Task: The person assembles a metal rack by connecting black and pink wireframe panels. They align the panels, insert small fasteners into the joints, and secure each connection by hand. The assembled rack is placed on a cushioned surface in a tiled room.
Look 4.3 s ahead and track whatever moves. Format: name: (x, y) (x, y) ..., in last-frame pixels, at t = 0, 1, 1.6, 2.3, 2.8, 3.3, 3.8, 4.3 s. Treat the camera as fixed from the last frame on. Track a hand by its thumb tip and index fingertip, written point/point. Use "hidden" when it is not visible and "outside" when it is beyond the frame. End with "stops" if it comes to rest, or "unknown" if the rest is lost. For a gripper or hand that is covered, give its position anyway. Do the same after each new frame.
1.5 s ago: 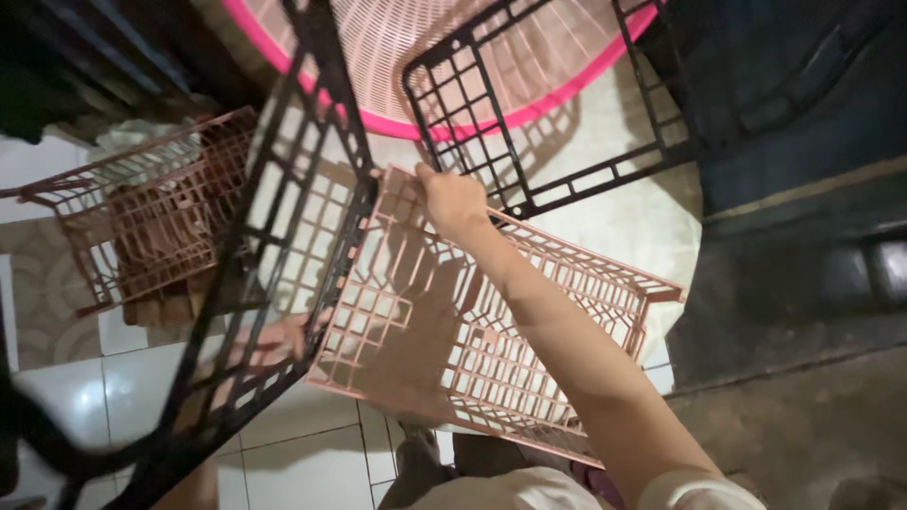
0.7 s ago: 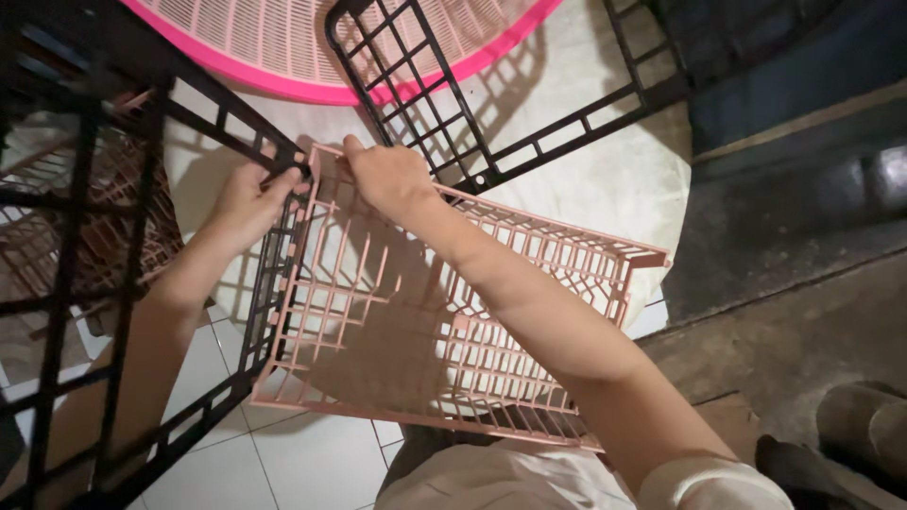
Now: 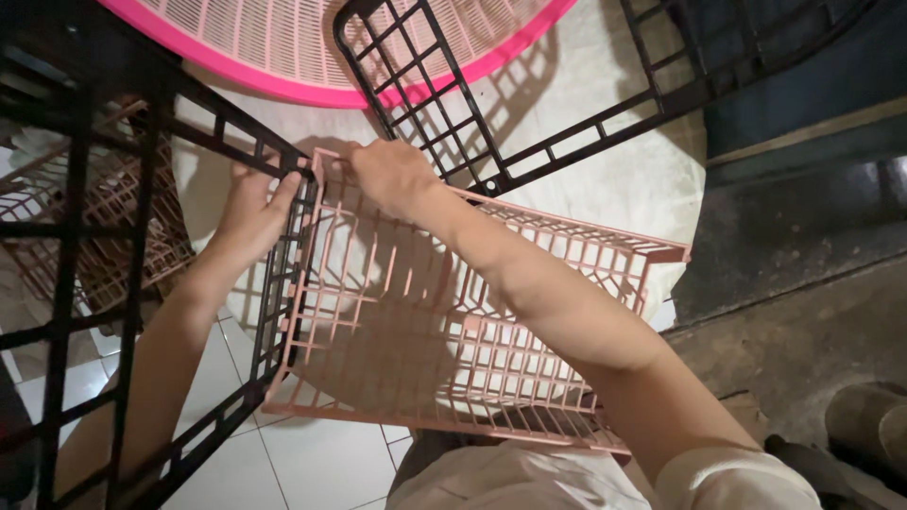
pink wire dish rack tray: (453, 315) (456, 330) (456, 327) (448, 325) (463, 329) (497, 326) (530, 303) (523, 304)
black rack side panel: (113, 269) (113, 270) (116, 267) (98, 270) (109, 260) (77, 269) (60, 266) (55, 261)
left hand: (297, 178)/(300, 161) (298, 184)/(283, 171) (308, 183)/(282, 151) (315, 214)/(291, 174) (301, 192)/(293, 204) (290, 174)/(277, 161) (276, 139)/(273, 146) (273, 135)/(273, 148)
right hand: (353, 173)/(361, 167) (304, 155)/(288, 142) (266, 168)/(255, 156) (319, 159)/(309, 131) (407, 194)/(400, 176) (400, 182)/(383, 159) (393, 150)/(392, 137) (406, 158)/(393, 138)

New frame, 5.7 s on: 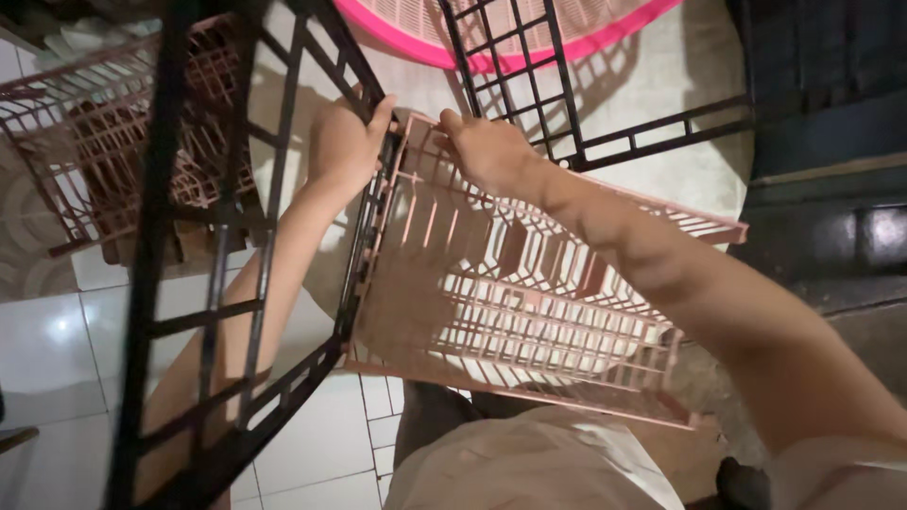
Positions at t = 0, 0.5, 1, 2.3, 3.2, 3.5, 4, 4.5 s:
pink wire dish rack tray: (517, 283) (564, 282) (620, 272) (634, 252) (623, 232) (628, 213) (623, 177) (495, 85)
black rack side panel: (220, 241) (160, 225) (128, 231) (111, 241) (148, 240) (156, 256) (173, 277) (161, 358)
left hand: (388, 104)/(384, 110) (370, 97)/(368, 111) (357, 114)/(360, 131) (370, 140)/(373, 145) (408, 174)/(399, 156) (399, 168)/(390, 150) (390, 178)/(383, 164) (355, 207)/(351, 207)
right hand: (442, 141)/(449, 128) (437, 130)/(432, 118) (422, 138)/(407, 122) (401, 154)/(414, 154) (413, 161)/(419, 157) (401, 155)/(412, 144) (428, 399)/(456, 335) (471, 373)/(485, 323)

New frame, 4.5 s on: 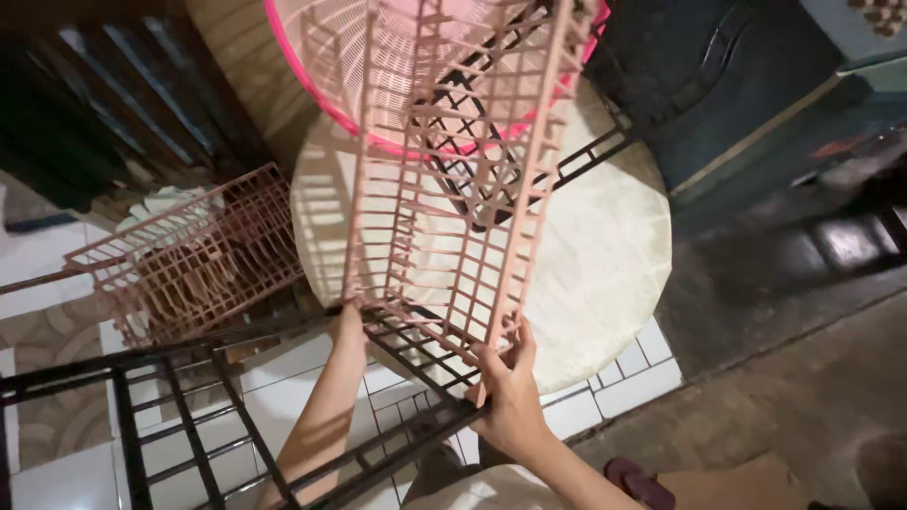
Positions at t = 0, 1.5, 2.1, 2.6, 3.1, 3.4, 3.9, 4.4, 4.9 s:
pink wire dish rack tray: (453, 177) (446, 321) (446, 331) (455, 302) (503, 328) (495, 325) (489, 338) (470, 373) (359, 437)
black rack side panel: (198, 439) (284, 222) (375, 192) (395, 159) (649, 130) (771, 103) (845, 86) (873, 123) (576, 44)
left hand: (358, 295)/(355, 297) (436, 485)/(425, 486) (418, 438)/(411, 450) (462, 412)/(458, 428) (596, 384)/(590, 384) (624, 389)/(610, 383) (657, 428)/(643, 398) (402, 299)/(358, 264) (274, 342)/(266, 344)
right hand: (473, 401)/(472, 346) (578, 279)/(555, 218) (643, 268)/(669, 245) (530, 355)/(546, 339) (678, 405)/(772, 263) (726, 305)/(805, 208) (750, 305)/(797, 238) (837, 318)/(874, 212) (637, 203)/(622, 145)

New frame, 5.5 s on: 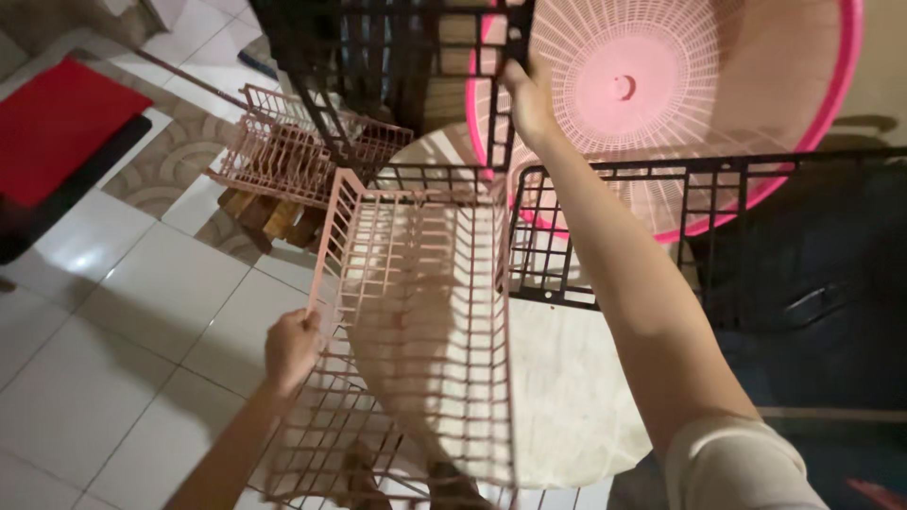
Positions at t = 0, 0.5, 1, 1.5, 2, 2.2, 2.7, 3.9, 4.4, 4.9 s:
pink wire dish rack tray: (411, 340) (439, 272) (451, 267) (450, 272) (430, 291) (435, 285) (457, 269) (491, 248) (483, 243) (464, 234)
black rack side panel: (397, 50) (336, 49) (342, 64) (393, 59) (400, 88) (399, 67) (393, 70) (458, 93) (445, 132) (442, 117)
black rack side panel: (730, 234) (730, 234) (730, 234) (730, 234) (724, 219) (746, 208) (870, 273) (837, 416) (830, 417) (798, 391)
left hand: (319, 308)/(318, 321) (381, 308)/(391, 326) (393, 319)/(395, 324) (406, 339)/(396, 323) (396, 340)/(386, 323) (397, 346)/(387, 332) (432, 335)/(418, 321) (579, 331)/(587, 324) (633, 329)/(645, 312) (618, 321)/(642, 319)
right hand: (510, 60)/(501, 55) (453, 47)/(465, 12) (586, 316)/(602, 301) (586, 356)/(596, 345) (814, 275)/(801, 272) (860, 268)/(834, 266) outside (803, 509)/(868, 497) (779, 505)/(828, 508) (754, 474)/(792, 486)

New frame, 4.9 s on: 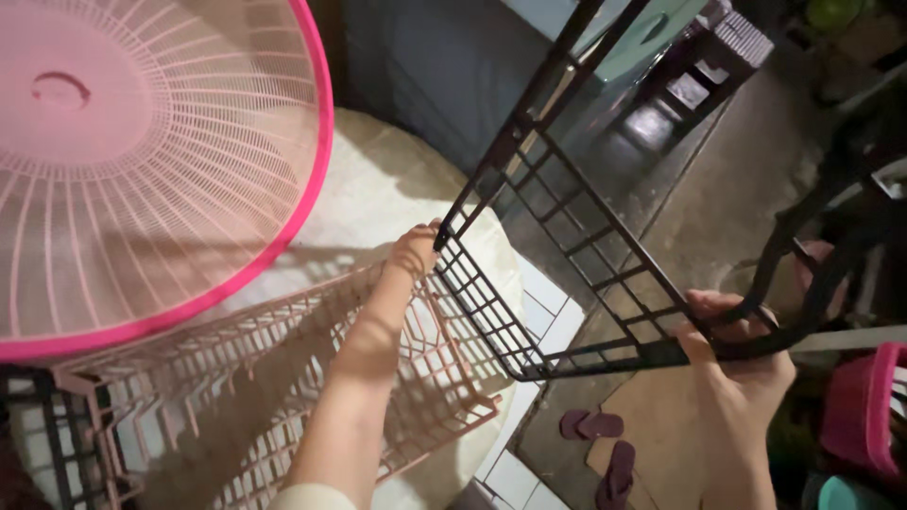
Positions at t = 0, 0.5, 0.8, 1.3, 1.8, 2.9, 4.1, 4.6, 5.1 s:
pink wire dish rack tray: (276, 411) (289, 397) (279, 400) (285, 410) (306, 413) (319, 409) (303, 411) (301, 408) (310, 388)
black rack side panel: (50, 439) (69, 419) (58, 415) (61, 420) (75, 435) (86, 440) (64, 428) (59, 427) (64, 414)
black rack side panel: (624, 227) (635, 237) (651, 228) (655, 236) (645, 238) (623, 239) (610, 258) (608, 261) (617, 258)
left hand: (437, 249)/(443, 224) (438, 259)/(451, 234) (441, 253)/(452, 240) (440, 259)/(446, 226) (443, 255)/(436, 256) (441, 238)/(435, 219) (424, 254)/(422, 258) (425, 245)/(421, 250) (466, 440)/(454, 382)
right hand: (689, 326)/(712, 305) (692, 319)/(740, 301) (481, 278)/(510, 235) (472, 256)/(474, 229) (470, 251)/(471, 239) (460, 249)/(460, 237) (440, 237)/(461, 259) (442, 239)/(460, 255) (445, 237)/(462, 245)

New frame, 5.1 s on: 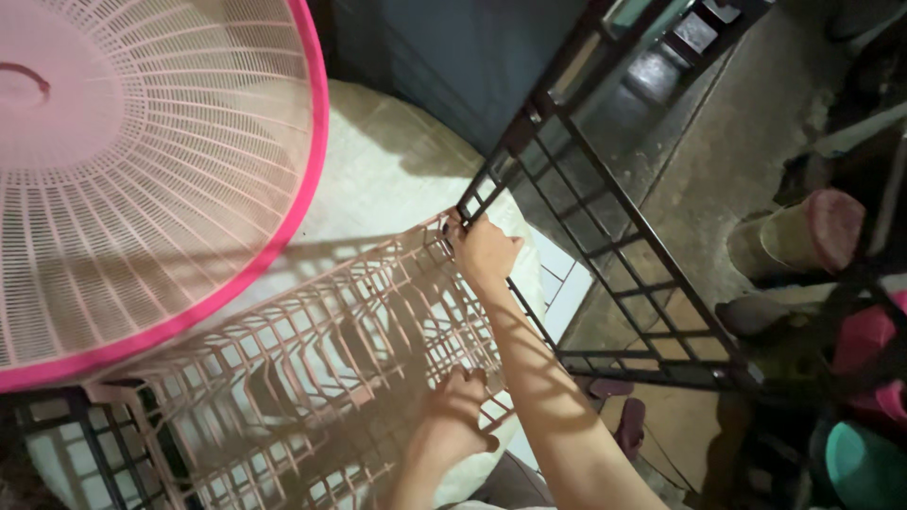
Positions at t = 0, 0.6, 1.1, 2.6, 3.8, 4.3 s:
pink wire dish rack tray: (326, 390) (327, 378) (314, 386) (342, 401) (356, 411) (360, 415)
black rack side panel: (78, 446) (73, 467) outside outside outside outside
black rack side panel: (638, 234) (616, 195) (550, 176) (562, 218) (494, 239) (471, 217)
left hand: (488, 435)/(473, 375) (513, 413)/(502, 395) (494, 384)/(527, 356) (511, 371)/(509, 368) (511, 374)/(507, 369) (518, 378)/(510, 376)
right hand: (452, 222)/(470, 228) (557, 412)/(564, 394) (546, 362)/(546, 345) (522, 374)/(547, 338) (515, 359)/(531, 341) (521, 357)/(533, 346)

